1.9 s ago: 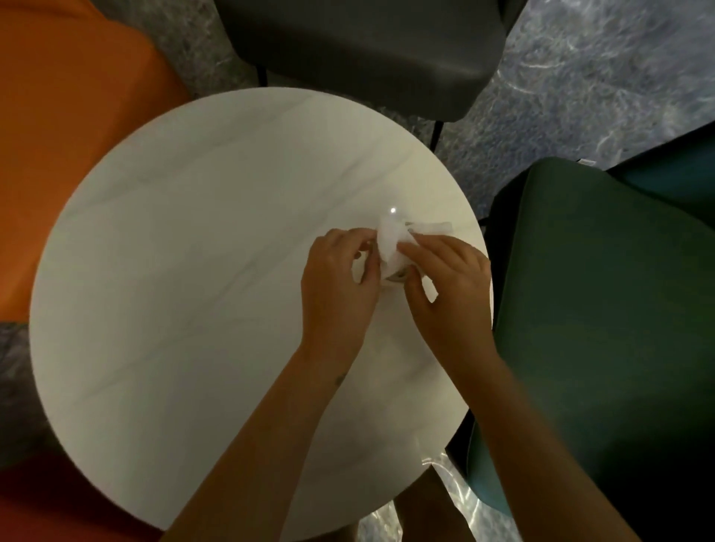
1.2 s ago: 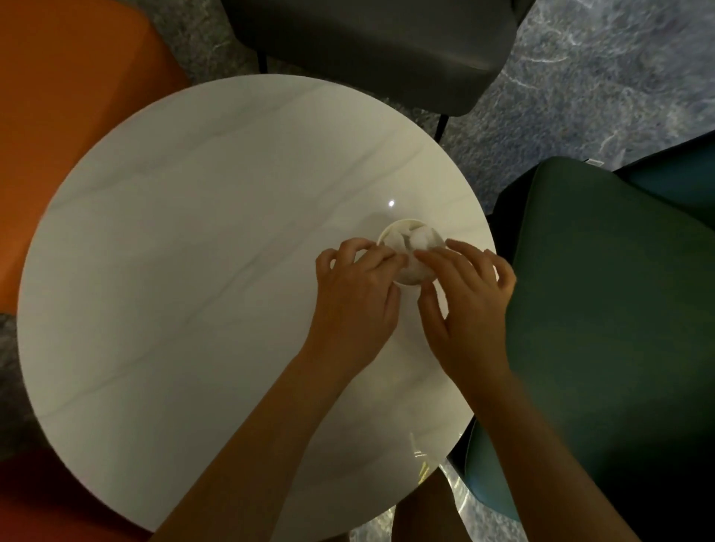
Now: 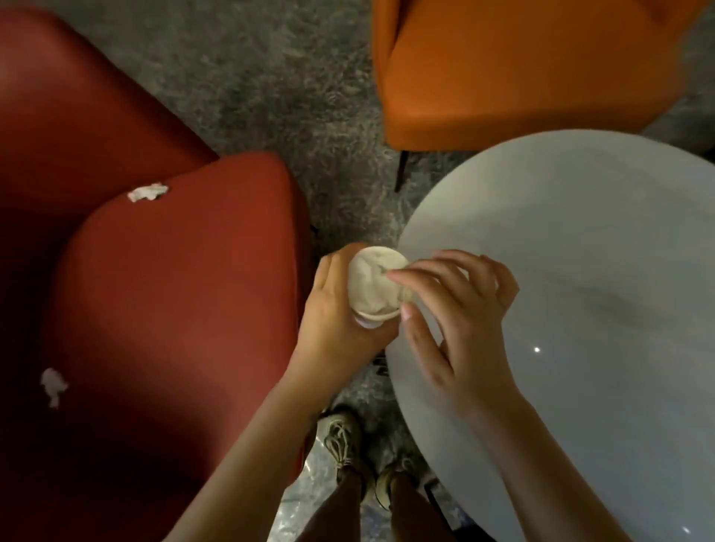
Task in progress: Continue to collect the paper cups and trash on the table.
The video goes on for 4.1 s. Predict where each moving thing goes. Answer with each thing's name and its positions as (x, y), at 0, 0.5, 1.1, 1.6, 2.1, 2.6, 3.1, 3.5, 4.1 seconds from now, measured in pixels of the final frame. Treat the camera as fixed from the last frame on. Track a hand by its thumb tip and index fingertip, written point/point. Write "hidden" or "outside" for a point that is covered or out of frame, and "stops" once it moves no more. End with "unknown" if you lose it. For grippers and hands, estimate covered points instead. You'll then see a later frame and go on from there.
stack of white paper cups: (378, 286) (52, 301) (51, 267) (70, 284) outside outside (5, 435) outside outside
large white tissue: (374, 284) (102, 298) (91, 281) (107, 295) hidden hidden hidden hidden hidden
crumpled white tissue: (147, 192) (147, 192) (147, 192) (113, 213) (38, 318) (40, 402) (55, 423) hidden hidden
twisted white tissue scrap: (54, 386) (54, 386) (54, 386) (54, 386) (54, 386) (54, 386) (62, 394) outside outside
left hand: (410, 312)/(371, 249) (137, 314)/(74, 278) (123, 284)/(70, 267) (133, 293)/(87, 289) (79, 311)/(28, 313) (68, 389)/(34, 400) (72, 411)/(51, 425) outside outside
right hand: (408, 292)/(391, 271) (150, 249)/(160, 236) (146, 209)/(137, 193) (129, 222)/(121, 223) (55, 324)/(72, 329) outside (61, 380)/(60, 385) outside outside

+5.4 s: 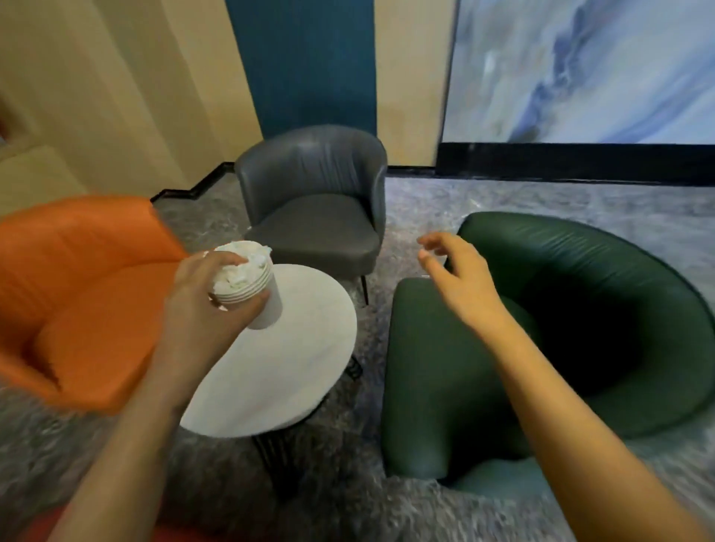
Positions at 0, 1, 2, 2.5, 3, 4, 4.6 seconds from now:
stack of white paper cups: (249, 284) outside hidden hidden hidden hidden hidden
twisted white tissue scrap: (248, 266) outside hidden hidden hidden hidden hidden
left hand: (261, 295)/(243, 261) outside unknown
right hand: (418, 251)/(416, 244) outside unknown

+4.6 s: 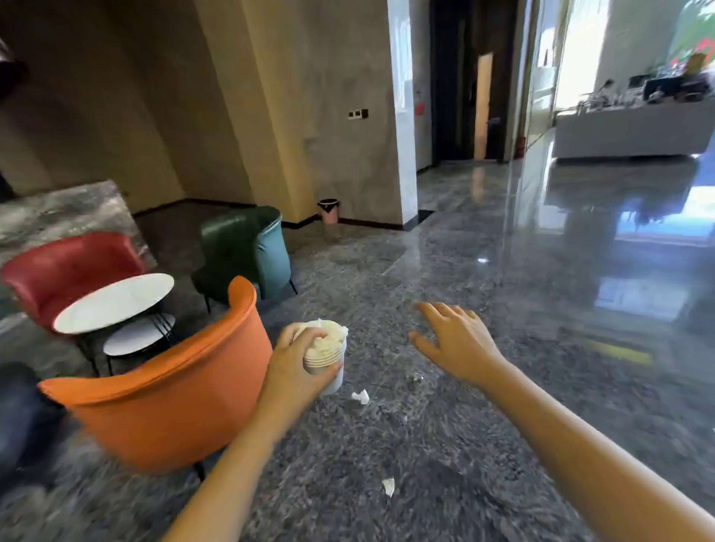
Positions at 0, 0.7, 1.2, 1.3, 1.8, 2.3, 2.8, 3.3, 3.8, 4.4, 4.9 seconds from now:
stack of white paper cups: (325, 355) (339, 234) (347, 213) (339, 213) (327, 194) (328, 181) (311, 178) (322, 169) (321, 170) (326, 193) (326, 201)
twisted white tissue scrap: (327, 339) (340, 212) (350, 191) (343, 190) (327, 175) (328, 165) (311, 164) (320, 157) (320, 158) (324, 179) (324, 188)
left hand: (339, 364)/(334, 339) (346, 219)/(341, 211) (354, 195)/(350, 190) (347, 195)/(343, 189) (331, 179)/(328, 175) (330, 168)/(328, 165) (313, 166)/(311, 164) (321, 159)/(320, 157) (321, 160)/(320, 158) (323, 179)/(324, 178) (323, 188)/(324, 188)
right hand: (408, 330)/(415, 300) (360, 213)/(361, 208) (373, 189)/(372, 186) (366, 187)/(365, 184) (345, 178)/(345, 173) (338, 170)/(339, 165) (321, 167)/(321, 163) (327, 160)/(328, 158) (325, 161)/(327, 159) (325, 176)/(329, 176) (325, 183)/(329, 183)

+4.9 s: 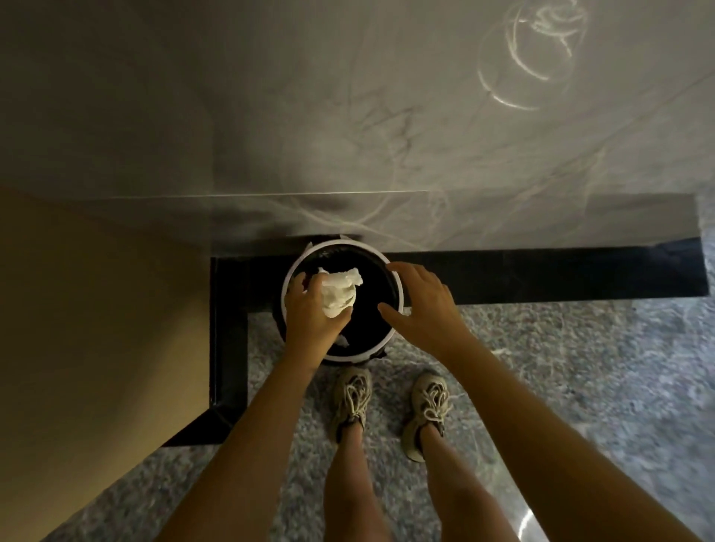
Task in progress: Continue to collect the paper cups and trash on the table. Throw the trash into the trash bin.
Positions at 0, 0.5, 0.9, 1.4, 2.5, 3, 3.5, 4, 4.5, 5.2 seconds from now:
stack of white paper cups: (336, 295) (352, 304) (352, 304) hidden hidden hidden hidden hidden hidden hidden
left hand: (350, 310)/(328, 280) (396, 233)/(401, 227) unknown
right hand: (377, 302)/(387, 261) (444, 246)/(458, 206) unknown

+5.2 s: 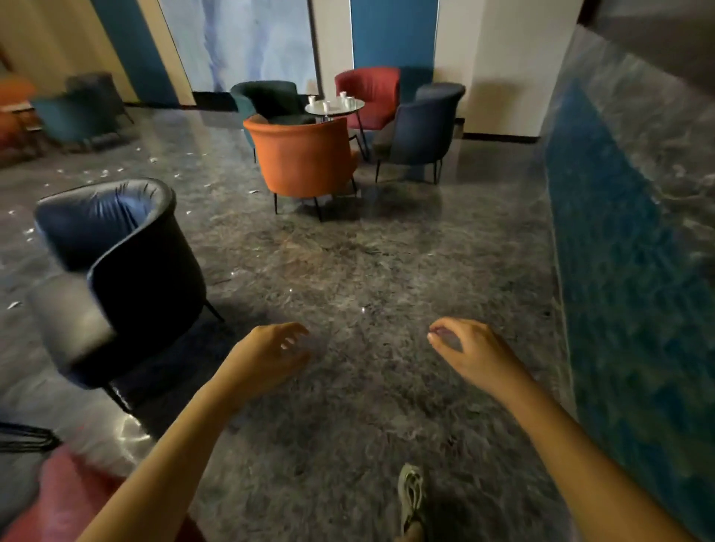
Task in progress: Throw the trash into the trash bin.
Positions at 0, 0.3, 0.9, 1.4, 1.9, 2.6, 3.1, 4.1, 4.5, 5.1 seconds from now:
white and blue Anker box: hidden hidden hidden hidden (294, 153) (294, 153) (294, 153) (294, 153) (293, 155) (290, 128)
small white tissue wad: hidden hidden hidden hidden hidden hidden hidden (309, 142) (312, 159) (298, 134)
left hand: (308, 355)/(309, 334) (376, 239)/(371, 233) (422, 147)/(418, 142) (369, 124)/(363, 124) (374, 94)/(371, 95) (348, 88)/(343, 86) (325, 87)/(320, 87) (309, 141)/(303, 144) (314, 157)/(309, 160) (299, 134)/(297, 134)
right hand: (426, 336)/(432, 336) (453, 225)/(456, 223) (449, 147)/(453, 144) (394, 120)/(395, 118) (396, 93)/(398, 93) (366, 77)/(365, 77) (334, 79)/(331, 79) (302, 139)/(293, 141) (303, 155)/(290, 153) (302, 131)/(290, 126)

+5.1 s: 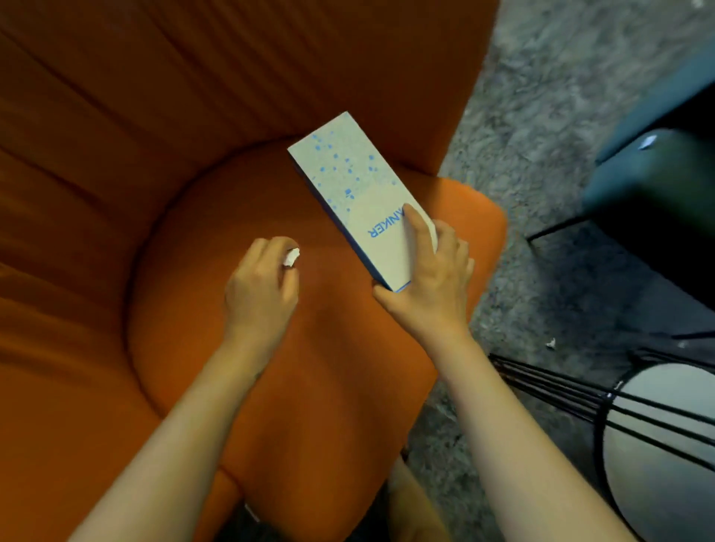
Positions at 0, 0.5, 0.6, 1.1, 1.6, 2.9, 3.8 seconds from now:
white and blue Anker box: (363, 202) outside outside outside outside outside outside
small white tissue wad: (290, 257) outside outside outside outside outside outside
left hand: (285, 263)/(292, 247) outside outside outside outside outside outside
right hand: (373, 285)/(408, 205) outside outside outside outside outside outside

